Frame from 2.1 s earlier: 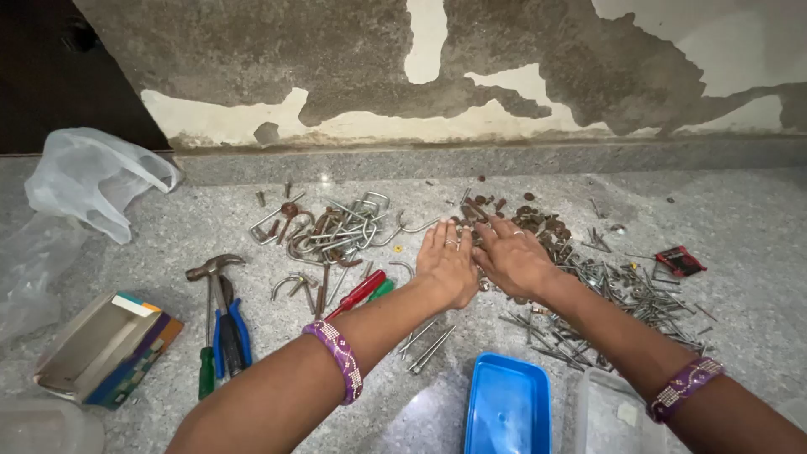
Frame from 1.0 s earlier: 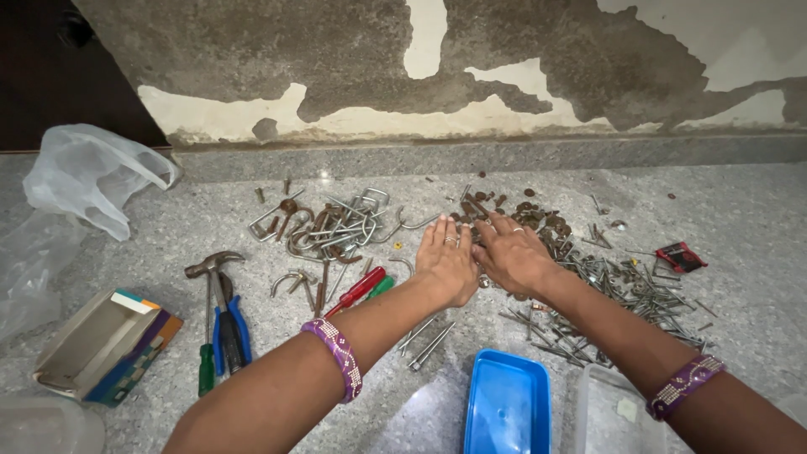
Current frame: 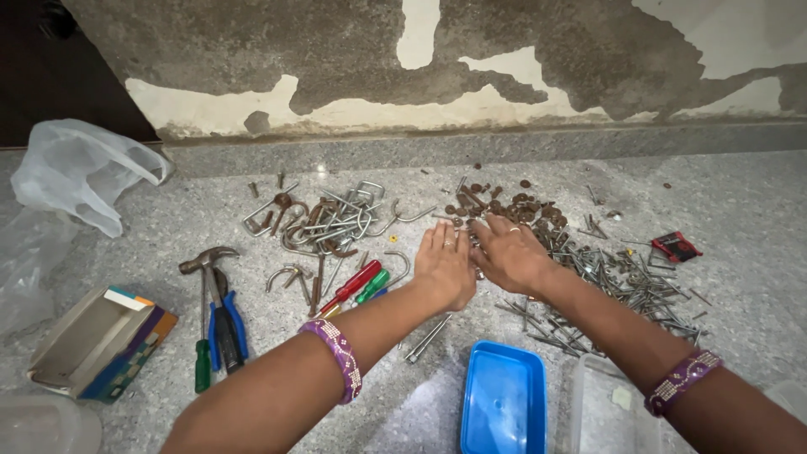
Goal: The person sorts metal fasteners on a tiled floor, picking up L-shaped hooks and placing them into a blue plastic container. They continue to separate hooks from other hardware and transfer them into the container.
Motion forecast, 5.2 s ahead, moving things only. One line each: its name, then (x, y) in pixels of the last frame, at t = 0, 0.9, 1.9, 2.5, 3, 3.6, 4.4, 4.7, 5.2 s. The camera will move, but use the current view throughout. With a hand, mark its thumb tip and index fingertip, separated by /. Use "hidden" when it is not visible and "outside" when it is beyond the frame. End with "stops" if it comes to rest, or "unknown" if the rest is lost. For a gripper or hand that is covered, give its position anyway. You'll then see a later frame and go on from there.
blue plastic container: (503, 399) (503, 399) (488, 352) (480, 282) (448, 243) (440, 206) (441, 189) (426, 189) (408, 189)
left hand: (470, 266)/(460, 228) (466, 342)/(465, 301) (469, 329)/(464, 291) (453, 284)/(443, 272) (420, 248)/(411, 243) (414, 236)/(411, 233) (407, 238)/(410, 216) (401, 259)/(402, 232) (377, 261)/(379, 262)
right hand: (473, 253)/(477, 221) (489, 338)/(489, 319) (495, 303)/(487, 302) (479, 254)/(474, 232) (494, 271)/(489, 263) (475, 234)/(483, 238) (472, 222)/(475, 220) (458, 218)/(459, 216) (437, 216)/(438, 218)

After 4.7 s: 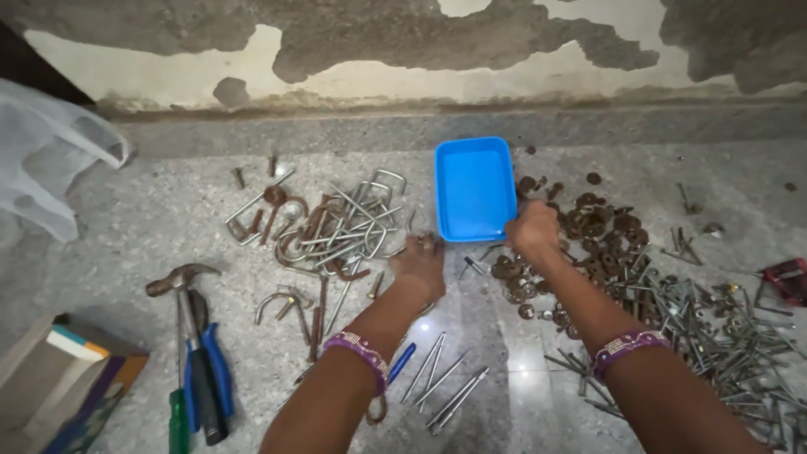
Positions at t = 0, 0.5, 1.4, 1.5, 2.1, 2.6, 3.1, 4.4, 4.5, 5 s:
blue plastic container: (475, 189) (452, 191) (459, 184) (466, 180) (506, 182) stops
bunch of steel and rusty hooks: (340, 230) (340, 230) (367, 244) (382, 253) (488, 286) (520, 314) (543, 322) (531, 323) (531, 324) (533, 330)
red-handled screwdriver: (361, 334) (357, 338) (366, 329) (382, 334) (410, 360) stops
green-handled screwdriver: hidden (386, 346) (387, 344) (390, 345) (404, 359) (416, 371) stops
blue-handled pliers: (393, 370) (368, 403) (372, 399) (376, 398) (390, 403) (402, 408) stops
left hand: (436, 282)/(437, 241) (406, 296)/(408, 293) (394, 298)/(371, 244) (408, 312)/(386, 251) (543, 391)/(546, 323) (504, 294)/(486, 262) (558, 380)/(556, 326) (480, 367)/(496, 337) (488, 354)/(498, 333) (508, 308)/(515, 263)
right hand: (515, 226)/(516, 222) (488, 226)/(489, 227) (482, 220)/(485, 226) (484, 225)/(487, 228) (516, 296)/(507, 266) (626, 306)/(640, 271) (607, 296)/(622, 281) (558, 388)/(527, 352) (550, 389)/(533, 353) (556, 290)/(552, 278)

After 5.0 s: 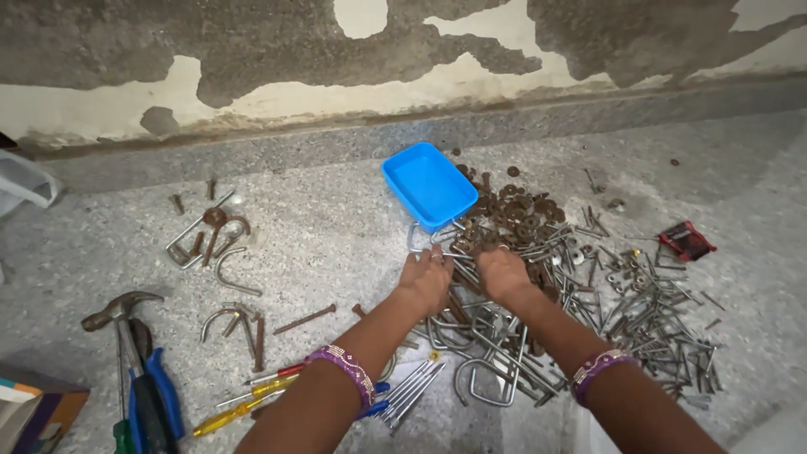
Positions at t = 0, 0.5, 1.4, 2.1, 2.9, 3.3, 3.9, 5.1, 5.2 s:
blue plastic container: (430, 185) (430, 185) (374, 198) (364, 196) (367, 200) stops
square-bent steel hook: (431, 247) (427, 235) (418, 211) (367, 206) (372, 218) (373, 220) (371, 222) stops
left hand: (442, 294)/(445, 253) (428, 248)/(434, 210) (378, 253)/(378, 243) (387, 252)/(383, 230) (381, 257)/(389, 244) (385, 269)/(390, 251) (405, 274)/(404, 242) (439, 298)/(439, 287) (437, 293)/(438, 280)
right hand: (483, 273)/(480, 263) (494, 270)/(478, 260) (475, 237)/(466, 227) (399, 233)/(397, 225) (396, 238)/(396, 236) (394, 241)/(393, 235) (411, 242)/(409, 234) (475, 284)/(479, 276) (476, 283)/(478, 276)

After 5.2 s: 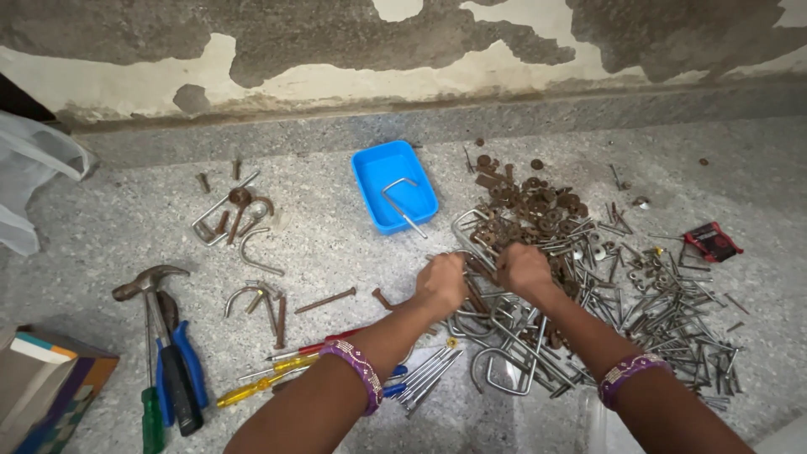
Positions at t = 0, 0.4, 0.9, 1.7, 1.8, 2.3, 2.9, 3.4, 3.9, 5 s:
square-bent steel hook: (469, 237) (455, 205) (404, 189) (395, 201) stops
curved steel J-hook: hidden hidden hidden hidden hidden hidden hidden hidden (463, 260) (420, 219)
left hand: (458, 282)/(460, 270) (447, 257)/(447, 246) (426, 240)/(428, 220) (405, 250)/(406, 225) (404, 249)/(406, 225) (408, 250)/(408, 225) (450, 299)/(450, 292) (455, 307)/(454, 293) (451, 284)/(444, 274) (423, 219)/(426, 228)
right hand: (497, 274)/(500, 267) (480, 251)/(485, 245) (435, 223)/(442, 223) (405, 221)/(411, 223) (404, 222)/(411, 222) (410, 225)/(412, 225) (472, 287)/(480, 278) (471, 305)/(476, 302) (480, 274)/(476, 273) (445, 235)/(443, 233)

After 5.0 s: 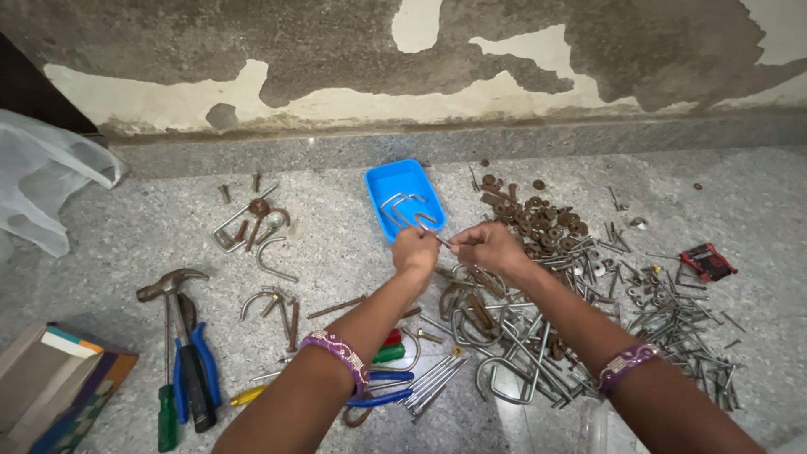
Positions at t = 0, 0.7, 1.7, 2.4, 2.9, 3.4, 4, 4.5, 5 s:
curved steel J-hook: (430, 231) (415, 211) (416, 218) (416, 218) (416, 218) (416, 218) hidden hidden hidden
square-bent steel hook: hidden hidden hidden hidden (516, 320) (481, 298) (429, 225) (407, 203) (392, 200)
left hand: (432, 232)/(434, 242) (435, 257)/(429, 227) (449, 257)/(452, 239) (498, 330)/(487, 319) (501, 306)/(491, 297) (484, 266)/(473, 268) (431, 220)/(427, 225) (425, 229)/(426, 226) (428, 246)/(423, 228)
right hand: (453, 248)/(451, 246) (437, 227)/(436, 225) (461, 249)/(461, 246) (505, 329)/(506, 312) (509, 281)/(514, 282) (479, 238)/(483, 233) (459, 264)/(459, 266) (440, 239)/(440, 237) (429, 233)/(425, 231)

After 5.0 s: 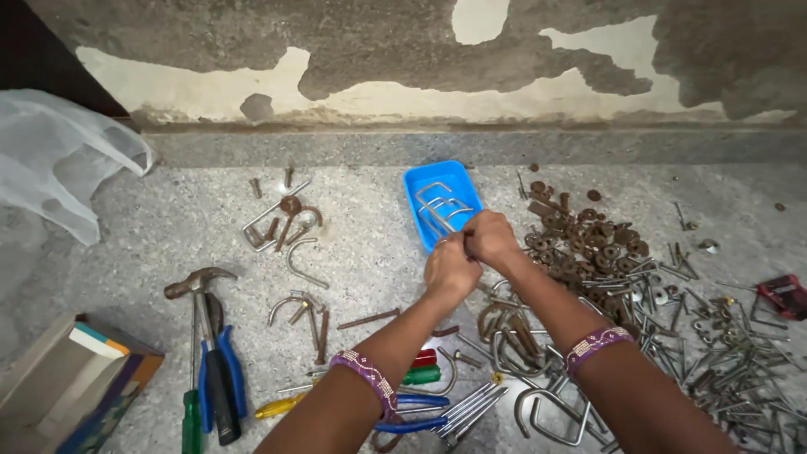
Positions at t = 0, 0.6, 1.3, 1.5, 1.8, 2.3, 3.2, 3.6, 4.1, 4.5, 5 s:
square-bent steel hook: (432, 207) (435, 218) (447, 224) (447, 224) (447, 224) (447, 224) (447, 224) (447, 224) (447, 224) hidden hidden
square-bent steel hook: (569, 428) (569, 428) (569, 428) (569, 428) (569, 428) (569, 428) (588, 422) (574, 362) (523, 251) (458, 217) (447, 215)
left hand: (470, 260)/(465, 239) (473, 268)/(464, 244) (515, 292)/(515, 266) (537, 333)/(534, 315) (560, 353)/(560, 334) (542, 341)/(544, 328) (549, 343)/(557, 330) (551, 311)/(550, 280) (546, 283)/(547, 266) (503, 271)/(486, 234) (480, 252)/(473, 232)
right hand: (470, 243)/(465, 240) (464, 242)/(460, 237) (514, 268)/(509, 261) (544, 302)/(539, 296) (566, 318)/(564, 314) (585, 334)/(583, 328) (621, 373)/(607, 369) (602, 331)/(592, 327) (572, 249)/(565, 239) (497, 231)/(495, 223) (473, 230)/(472, 224)

